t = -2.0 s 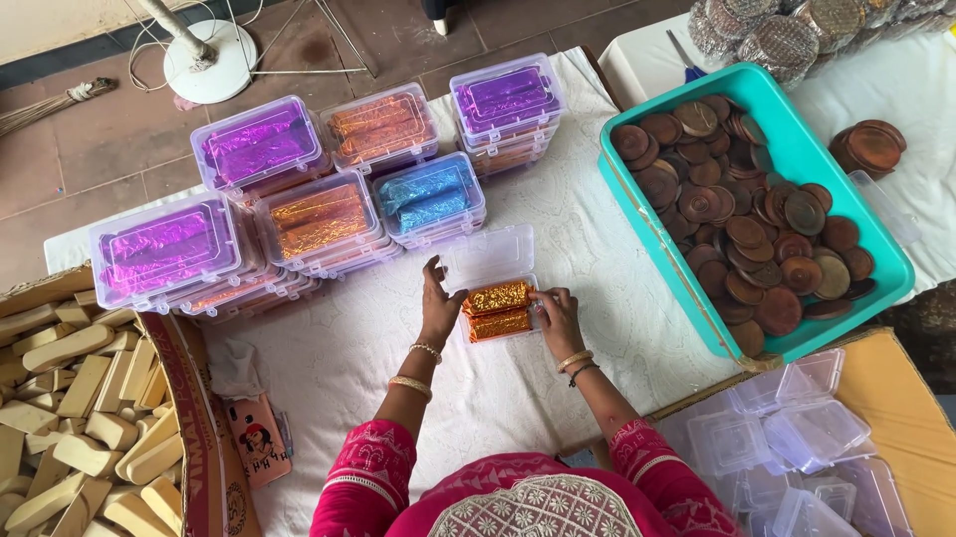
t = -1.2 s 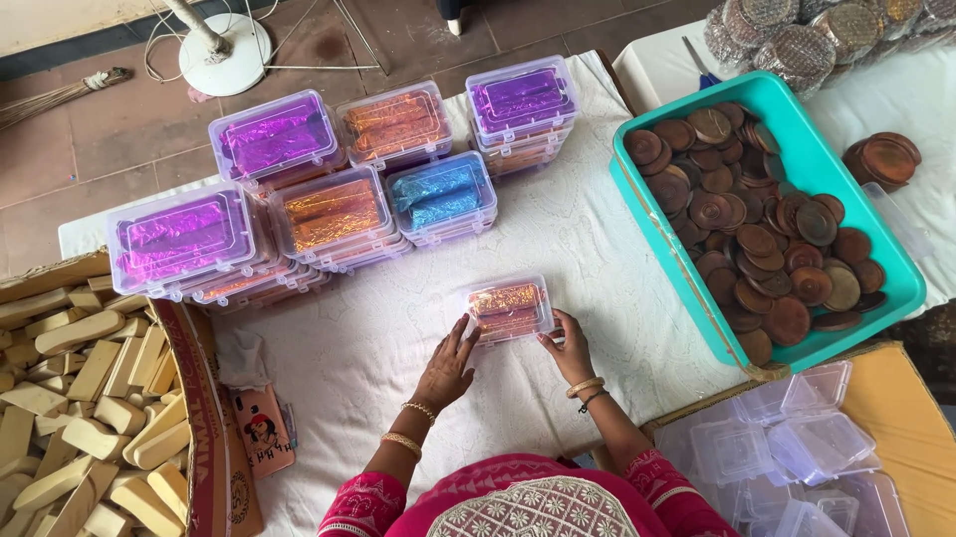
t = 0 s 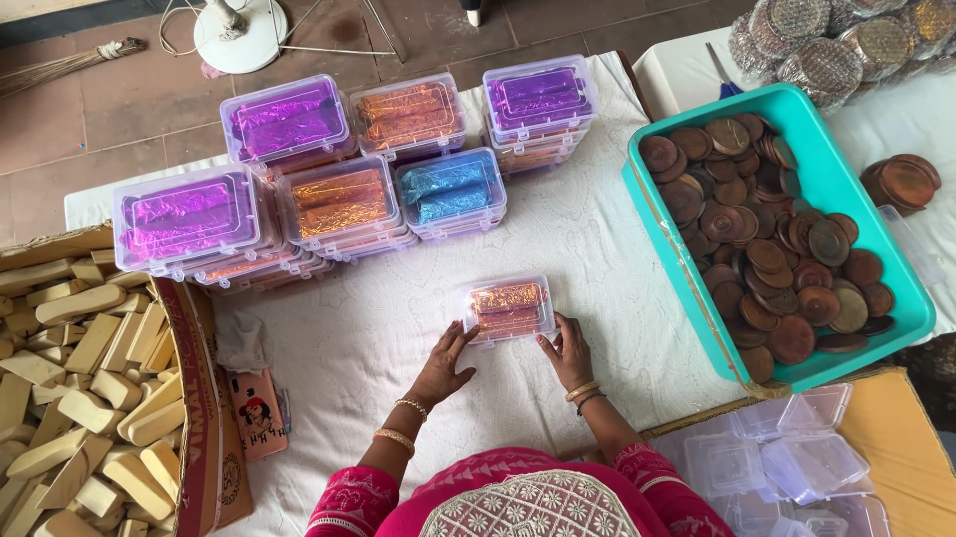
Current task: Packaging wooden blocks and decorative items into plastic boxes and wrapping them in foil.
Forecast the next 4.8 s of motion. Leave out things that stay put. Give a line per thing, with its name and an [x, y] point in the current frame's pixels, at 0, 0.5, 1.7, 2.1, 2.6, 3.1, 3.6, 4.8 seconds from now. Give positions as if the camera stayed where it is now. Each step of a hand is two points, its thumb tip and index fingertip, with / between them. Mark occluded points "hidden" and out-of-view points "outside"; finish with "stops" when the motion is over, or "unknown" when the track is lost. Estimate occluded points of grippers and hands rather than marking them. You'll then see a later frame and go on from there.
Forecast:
clear box of orange foil-wrapped blocks: [508, 310] [506, 310] [503, 318] [468, 334] [453, 341] [452, 345] [369, 347] [284, 322]
small white wiping cloth: [239, 340] [239, 340] [239, 340] [239, 340] [239, 340] [239, 340] [239, 340] [271, 363]
left hand: [476, 372]/[478, 327] [478, 371]/[477, 326] [479, 375]/[473, 331] [447, 389]/[438, 346] [433, 398]/[425, 350] [432, 400]/[417, 351] [334, 363]/[328, 357] [303, 361]/[304, 352]
right hand: [536, 335]/[552, 313] [529, 340]/[543, 307] [526, 347]/[537, 328] [494, 362]/[507, 346] [482, 366]/[495, 350] [489, 367]/[496, 348] [418, 398]/[414, 363] [427, 385]/[422, 370]

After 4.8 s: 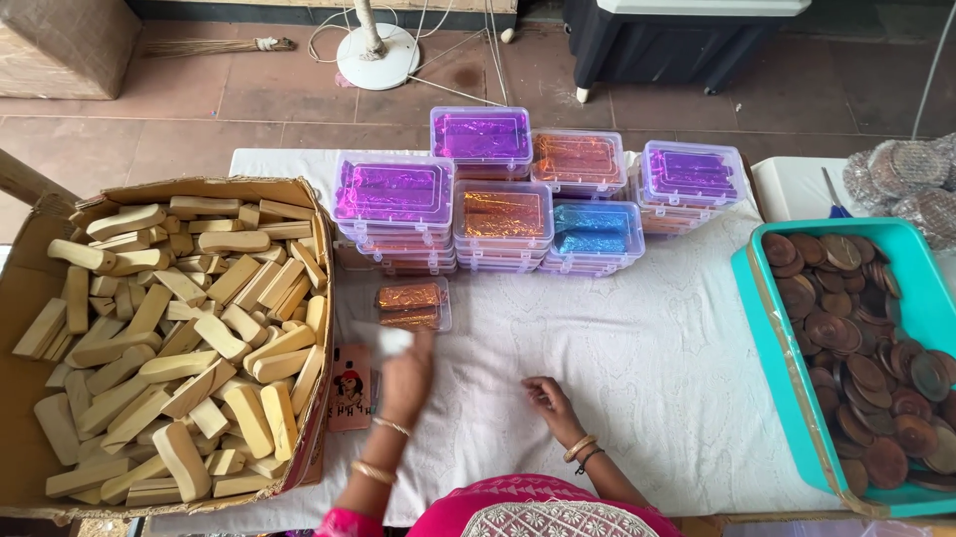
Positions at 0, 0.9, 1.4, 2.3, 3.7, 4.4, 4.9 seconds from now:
clear box of orange foil-wrapped blocks: [411, 304] [383, 301] stops
small white wiping cloth: [385, 340] [568, 391] [569, 384] [582, 386] [576, 398] [547, 386] [563, 387]
pale wooden block: [281, 365] [281, 365] [281, 365] hidden [282, 352] [501, 391] [556, 418]
left hand: [419, 345]/[420, 338] [421, 326]/[429, 319] [507, 433]/[513, 402] [527, 427]/[536, 396] [289, 355]/[290, 334] [501, 395]/[502, 380] [549, 420]/[550, 412]
right hand: [526, 399]/[522, 384] [574, 411]/[568, 398] [572, 411]/[579, 386] [731, 536]/[730, 531] [579, 423]/[590, 420] [561, 396]/[551, 374] [575, 387]/[570, 393]

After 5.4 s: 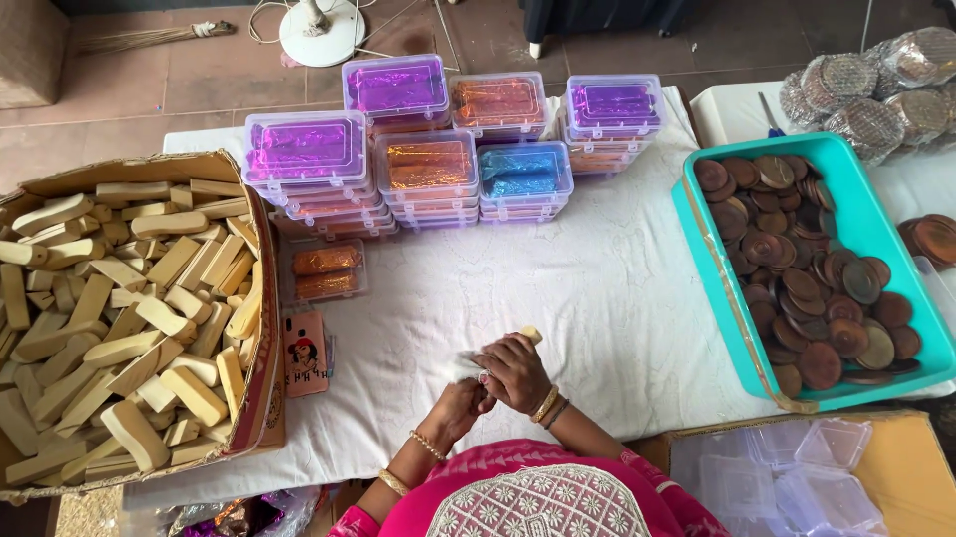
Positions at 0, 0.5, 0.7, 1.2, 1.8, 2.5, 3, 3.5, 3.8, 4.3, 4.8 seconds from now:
small white wiping cloth: [469, 365] [552, 341] [561, 347] [563, 350] [566, 344] [572, 345] [570, 348] stops
pale wooden block: [511, 352] [485, 367] [458, 342] [455, 297] hidden hidden hidden [457, 294] stops
clear box of purple foil-wrapped blocks: [614, 106] [614, 106] [614, 106] [614, 106] [614, 106] [626, 95] [642, 123] [401, 284] [335, 273] [323, 265] [325, 264]
left hand: [482, 373]/[490, 380] [465, 376]/[476, 368] [440, 349]/[450, 340] [440, 306]/[447, 292] [488, 247]/[496, 232] [619, 136]/[621, 67] [624, 171]/[635, 94] [400, 326]/[393, 261] [331, 309]/[331, 253] [359, 289]/[347, 293] [348, 280]/[348, 290]
right hand: [483, 376]/[478, 356] [560, 340]/[561, 345] [563, 361]/[573, 359] [563, 368]/[576, 360] [569, 365]/[581, 358] [571, 367]/[583, 360] stops

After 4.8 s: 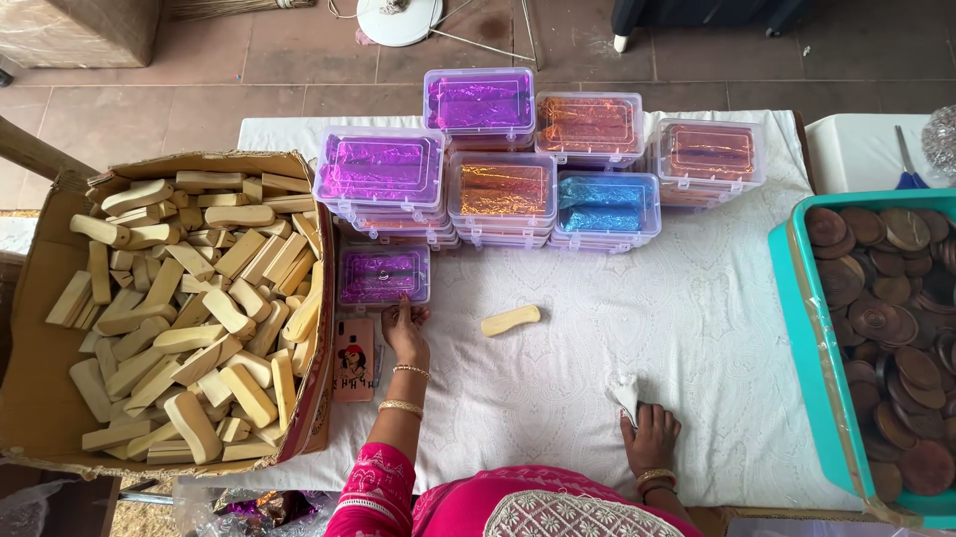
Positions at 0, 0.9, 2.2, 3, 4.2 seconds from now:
clear box of orange foil-wrapped blocks: [710, 152] [710, 152] [710, 152] [722, 154] [423, 303]
left hand: [403, 295]/[402, 304] [369, 286]/[341, 291] [440, 291]/[418, 261] [712, 193]/[745, 122] [437, 335]/[443, 274]

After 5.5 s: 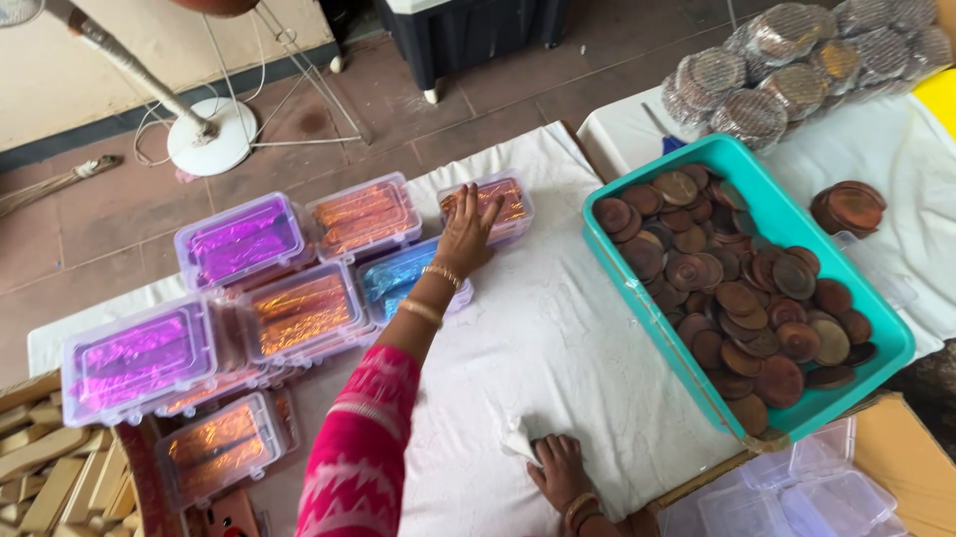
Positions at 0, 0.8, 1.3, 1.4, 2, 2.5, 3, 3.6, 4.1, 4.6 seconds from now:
small white wiping cloth: [520, 442] [522, 443] [520, 441] [517, 436] [516, 437] [508, 457] [321, 461] [266, 479] [283, 480] [514, 400]
clear box of orange foil-wrapped blocks: [487, 206] [546, 283] [236, 457] [192, 461] [189, 451] [212, 438] [216, 436] [200, 436] [193, 442] [209, 434]
left hand: [492, 246]/[499, 193] [536, 317]/[551, 249] [280, 490]/[254, 415] [249, 487]/[213, 417] [236, 471]/[226, 444] [195, 498]/[204, 482] [181, 503]/[186, 482] [187, 487]/[199, 473] [181, 492]/[195, 462] [341, 456]/[335, 452]
right hand: [526, 464]/[536, 448] [529, 467]/[540, 450] [525, 459]/[536, 445] [525, 459]/[536, 445] [523, 459]/[537, 446] [508, 459]/[517, 453] [312, 456]/[300, 410] [266, 463]/[271, 400] [282, 470]/[278, 417] [524, 391]/[524, 385]

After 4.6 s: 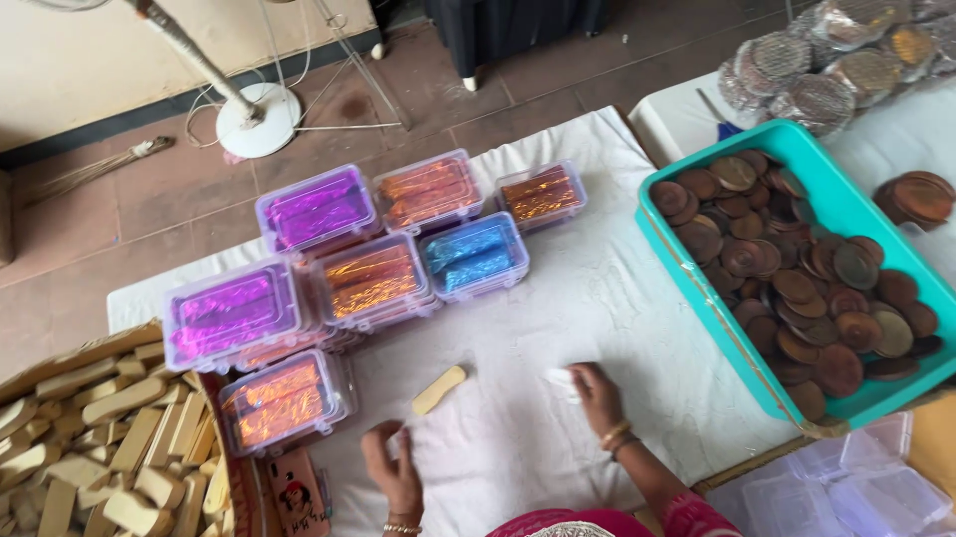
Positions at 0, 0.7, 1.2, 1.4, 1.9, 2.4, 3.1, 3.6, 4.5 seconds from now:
small white wiping cloth: [562, 382] [592, 382] [593, 387] [595, 389] [595, 397] [595, 393] [597, 390] [598, 391] [600, 378]
clear box of orange foil-wrapped blocks: [541, 195] [532, 196] [534, 202] [577, 191] [505, 367] [270, 404] [263, 410] stops
clear box of purple foil-wrapped blocks: hidden hidden hidden [530, 207] [530, 207] [530, 207] [530, 207] [533, 202] [588, 332]
left hand: [399, 428]/[393, 425] [550, 214]/[549, 168] [550, 227]/[557, 162] [592, 226]/[599, 151] [501, 397]/[523, 321] [291, 447]/[294, 358] [411, 384]/[421, 339] [560, 235]/[576, 174] [585, 369]/[596, 302]
right hand: [573, 373]/[572, 367] [605, 381]/[606, 379] [606, 385]/[607, 383] [604, 388]/[606, 386] [604, 389]/[607, 384] stops

